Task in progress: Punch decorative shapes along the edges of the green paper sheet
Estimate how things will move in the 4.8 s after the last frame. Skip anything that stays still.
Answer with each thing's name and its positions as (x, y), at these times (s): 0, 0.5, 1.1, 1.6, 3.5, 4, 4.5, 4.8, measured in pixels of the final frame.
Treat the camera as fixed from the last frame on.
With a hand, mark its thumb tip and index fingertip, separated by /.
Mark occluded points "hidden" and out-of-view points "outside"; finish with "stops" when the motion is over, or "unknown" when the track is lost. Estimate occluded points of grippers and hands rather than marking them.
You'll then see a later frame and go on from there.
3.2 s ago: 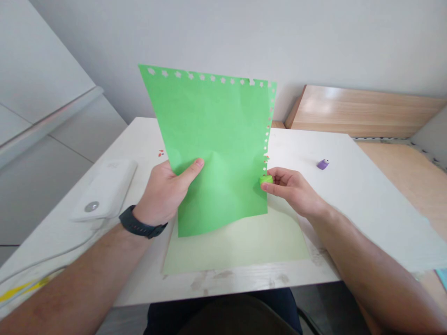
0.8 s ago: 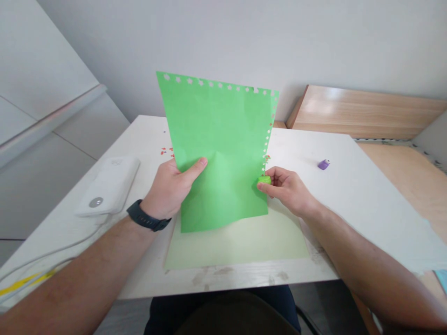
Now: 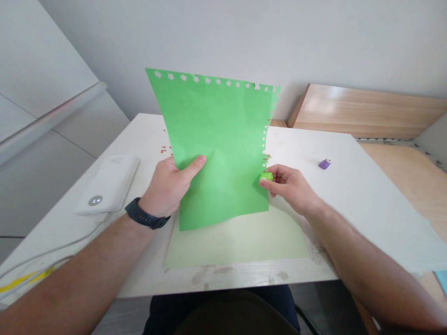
bright green paper sheet: (218, 150) (218, 151) (217, 152) (217, 153) (156, 107) (171, 116) (184, 125) (206, 140)
small green craft punch: (266, 177) (272, 172) (280, 160) (304, 157) (319, 166) stops
small red craft punch: hidden hidden hidden hidden hidden hidden (251, 160) (279, 160)
left hand: (209, 157)/(206, 147) (207, 157)/(204, 147) (205, 156)/(203, 147) (205, 155)/(204, 149) (148, 125)/(158, 123) unknown
right hand: (259, 183)/(262, 178) (269, 176)/(267, 170) (281, 157)/(278, 158) (307, 151)/(303, 158) (210, 154)/(205, 145) (214, 158)/(210, 152) (245, 166)/(247, 159) (278, 167)/(276, 155)

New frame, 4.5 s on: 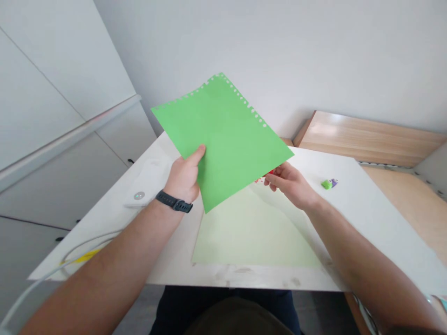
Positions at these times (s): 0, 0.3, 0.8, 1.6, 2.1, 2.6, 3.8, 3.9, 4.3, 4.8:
bright green paper sheet: (221, 140) (235, 153) (241, 162) (241, 162) (243, 161) (244, 160) stops
small red craft punch: (272, 172) (295, 175) (292, 180) (289, 185) (286, 189) (281, 192) stops
left hand: (209, 145)/(207, 141) (223, 157)/(220, 152) (233, 163)/(228, 157) (234, 164)/(229, 157) stops
right hand: (267, 177)/(267, 171) (294, 181)/(292, 170) (297, 178)/(290, 179) (291, 186)/(286, 181) (287, 191)/(283, 185) (279, 197)/(278, 192) (282, 190)/(278, 186) (281, 191)/(278, 186) (281, 193)/(278, 187) (281, 195)/(277, 189)

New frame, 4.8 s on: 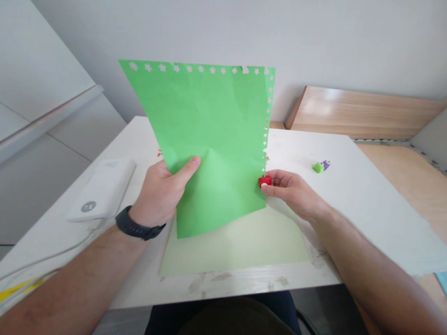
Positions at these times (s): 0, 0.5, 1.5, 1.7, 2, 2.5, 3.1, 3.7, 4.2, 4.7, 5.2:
small red craft punch: (265, 181) (264, 183) (265, 180) (265, 180) (264, 179) (274, 168) (279, 162) (281, 163) (283, 163) stops
right hand: (262, 188)/(260, 180) (261, 188)/(261, 182) (261, 186)/(262, 181) (261, 187)/(262, 181) (260, 186)/(261, 180) (272, 171)/(270, 168) (274, 167)/(274, 156) (280, 167)/(278, 158) (280, 167)/(283, 157) (282, 167)/(279, 160) (282, 164)/(281, 157)

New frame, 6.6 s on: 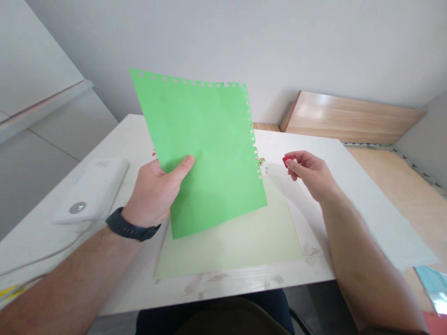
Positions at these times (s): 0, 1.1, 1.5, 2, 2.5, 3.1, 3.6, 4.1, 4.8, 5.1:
bright green paper sheet: (207, 151) (170, 128) (155, 119) (156, 123) (165, 126) (195, 146) (206, 155) stops
small red craft punch: (288, 162) (319, 176) stops
small purple craft punch: hidden hidden hidden hidden hidden (270, 162) (270, 170) (268, 172) stops
right hand: (288, 161)/(287, 159) (321, 162)/(325, 159) (276, 166)/(278, 158) (199, 171)/(199, 161) unknown

